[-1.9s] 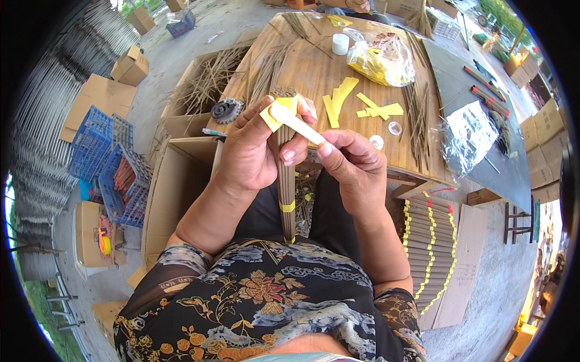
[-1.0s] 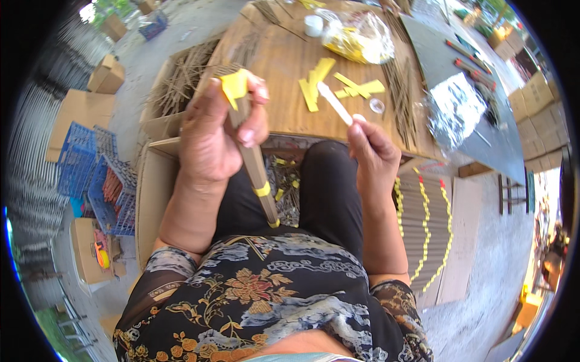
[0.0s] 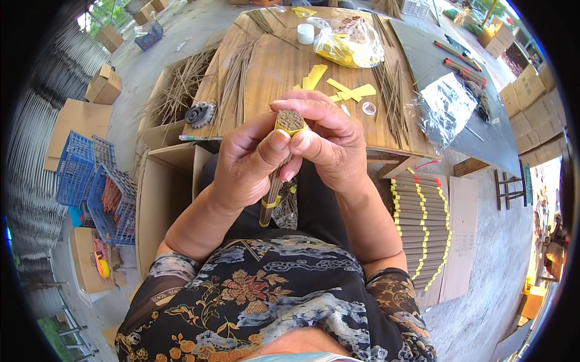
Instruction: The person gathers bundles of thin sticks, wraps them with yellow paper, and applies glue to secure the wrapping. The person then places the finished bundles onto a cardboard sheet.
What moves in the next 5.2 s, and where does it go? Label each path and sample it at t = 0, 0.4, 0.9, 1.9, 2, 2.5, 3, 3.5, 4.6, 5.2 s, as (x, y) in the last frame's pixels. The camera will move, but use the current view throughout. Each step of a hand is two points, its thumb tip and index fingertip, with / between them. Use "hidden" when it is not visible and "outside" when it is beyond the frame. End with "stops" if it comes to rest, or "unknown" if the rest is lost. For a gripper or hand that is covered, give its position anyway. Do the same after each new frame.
stick bundle with yellow paper bands: (273, 188) (240, 237) (172, 314) (142, 305) (158, 300) (476, 241) (412, 268) (400, 287) (394, 329) (394, 329)
left hand: (276, 134)/(307, 127) (246, 162)/(302, 157) (209, 157)/(279, 142) (231, 147)/(253, 126) (243, 145)/(259, 119) (275, 124)/(281, 111) (320, 125)/(321, 120) (341, 120)/(339, 115) (459, 201)/(459, 190) (422, 310)/(400, 298)
right hand: (291, 140)/(280, 109) (279, 175)/(269, 140) (262, 163)/(243, 133) (267, 184)/(253, 184) (272, 184)/(257, 182) (417, 203)/(413, 194) (408, 264)/(404, 267) (398, 281)/(395, 287) (428, 210)/(430, 207) (320, 215)/(323, 207)

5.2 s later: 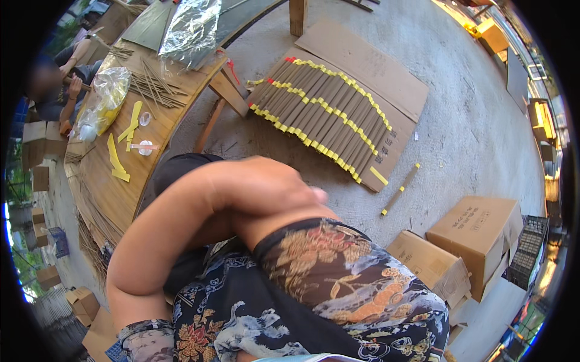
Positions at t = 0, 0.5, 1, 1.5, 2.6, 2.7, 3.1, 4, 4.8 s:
left hand: (322, 197)/(297, 208) (322, 205)/(307, 208) (332, 252)/(326, 230) (351, 228)/(352, 201) (421, 230)/(398, 233) (413, 226)/(390, 225) (381, 224)/(364, 218) (321, 171)/(311, 180) (330, 190)/(322, 184)
right hand: (159, 242)/(159, 233) (161, 276)/(162, 265) (176, 295)/(179, 285) (155, 285)/(162, 271) (190, 290)/(189, 280) (191, 291)/(191, 281) (186, 299)/(188, 289) (202, 266)/(199, 255) (227, 256)/(220, 246)

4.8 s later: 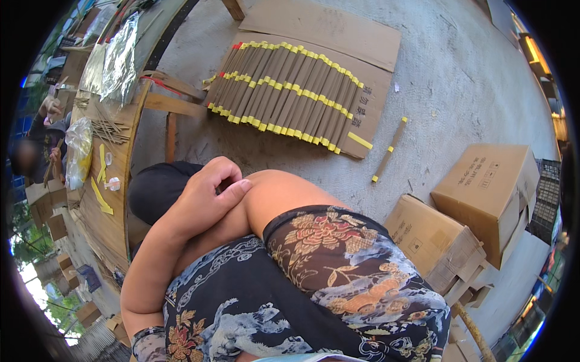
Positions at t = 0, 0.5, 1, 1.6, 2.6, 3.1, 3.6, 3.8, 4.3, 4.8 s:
stick bundle with yellow paper bands: (391, 149) (391, 149) (390, 150) (389, 147) (349, 115) hidden hidden hidden hidden hidden
left hand: (248, 190)/(241, 184) (109, 173)/(113, 172) (96, 201)/(99, 205) (104, 218)/(106, 223) (117, 235)/(119, 241) (200, 179)/(198, 168) (222, 221)/(219, 212) (181, 242)/(179, 230) (122, 299)/(114, 294) (190, 340)/(198, 352)
right hand: (174, 270)/(173, 260) (370, 145)/(372, 142) (369, 173)/(370, 174) (372, 170)/(378, 167) (337, 144)/(344, 132) (227, 110)/(218, 112) (132, 290)/(142, 292) (140, 284)/(148, 287) (132, 266)/(137, 268) (140, 274)/(145, 273)

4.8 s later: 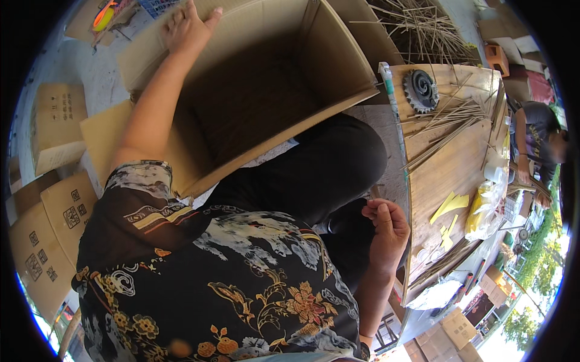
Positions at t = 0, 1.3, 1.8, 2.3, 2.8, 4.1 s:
bunch of loose thin sticks: hidden hidden hidden hidden (278, 112) (434, 123)
left hand: (216, 13)/(184, 5) (262, 137)/(255, 114) (269, 136)/(259, 115) (269, 137)/(265, 125) (265, 126)/(264, 124) (511, 106)/(505, 89)
right hand: (383, 205)/(375, 202) (384, 133)/(377, 80) (405, 178)/(410, 153) (395, 185)/(397, 165) (402, 203)/(405, 184) (445, 236)/(445, 169)

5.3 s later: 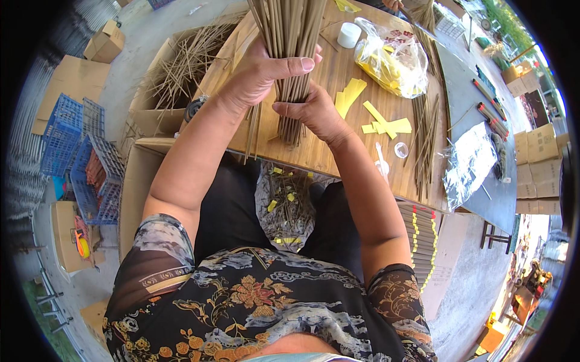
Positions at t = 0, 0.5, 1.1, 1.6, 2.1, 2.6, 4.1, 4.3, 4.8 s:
bunch of loose thin sticks: (290, 59) (275, 64) (223, 67) (219, 54) (251, 50) (276, 47) (296, 53) (294, 52) (276, 44)
left hand: (309, 64)/(316, 37) (293, 43)/(290, 37) outside outside outside (292, 44)/(289, 27) (318, 63)/(317, 31) (314, 61)/(320, 32) (285, 26)/(285, 25)
right hand: (275, 106)/(278, 94) (291, 123)/(287, 102) (284, 118)/(284, 101) (290, 148)/(291, 142) (326, 120)/(327, 96) (282, 103)/(292, 93) (276, 104)/(285, 80) (277, 106)/(280, 95) (284, 114)/(283, 95)

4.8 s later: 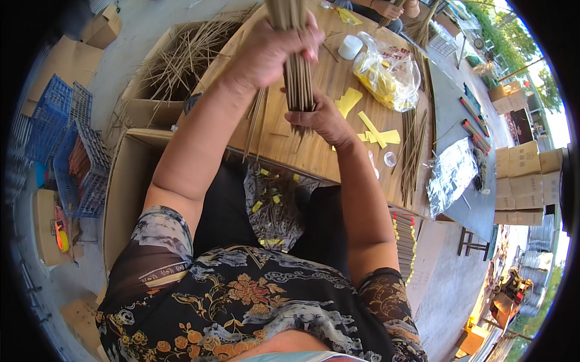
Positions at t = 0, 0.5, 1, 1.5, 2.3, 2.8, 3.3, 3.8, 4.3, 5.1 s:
bunch of loose thin sticks: (295, 50) (242, 34) (179, 71) (197, 81) (208, 74) (201, 78) (196, 69) (198, 76) (236, 90) (294, 117)
short broken stick: hidden hidden hidden hidden hidden hidden (295, 108) (282, 41) hidden hidden
left hand: (316, 36)/(314, 35) outside (118, 69)/(123, 77) (166, 47)/(167, 59) (196, 47)/(199, 54) (159, 61)/(166, 66) (139, 73)/(144, 77) (140, 66)/(143, 71) (218, 44)/(226, 49) (289, 96)/(302, 94)
right hand: (288, 117)/(287, 99) (291, 127)/(292, 121) (312, 132)/(316, 136) (223, 60)/(215, 42) (249, 100)/(229, 87) (289, 104)/(287, 97) (313, 120)/(316, 109) (288, 44)/(291, 48) (241, 137)/(252, 131) (297, 133)/(281, 133)

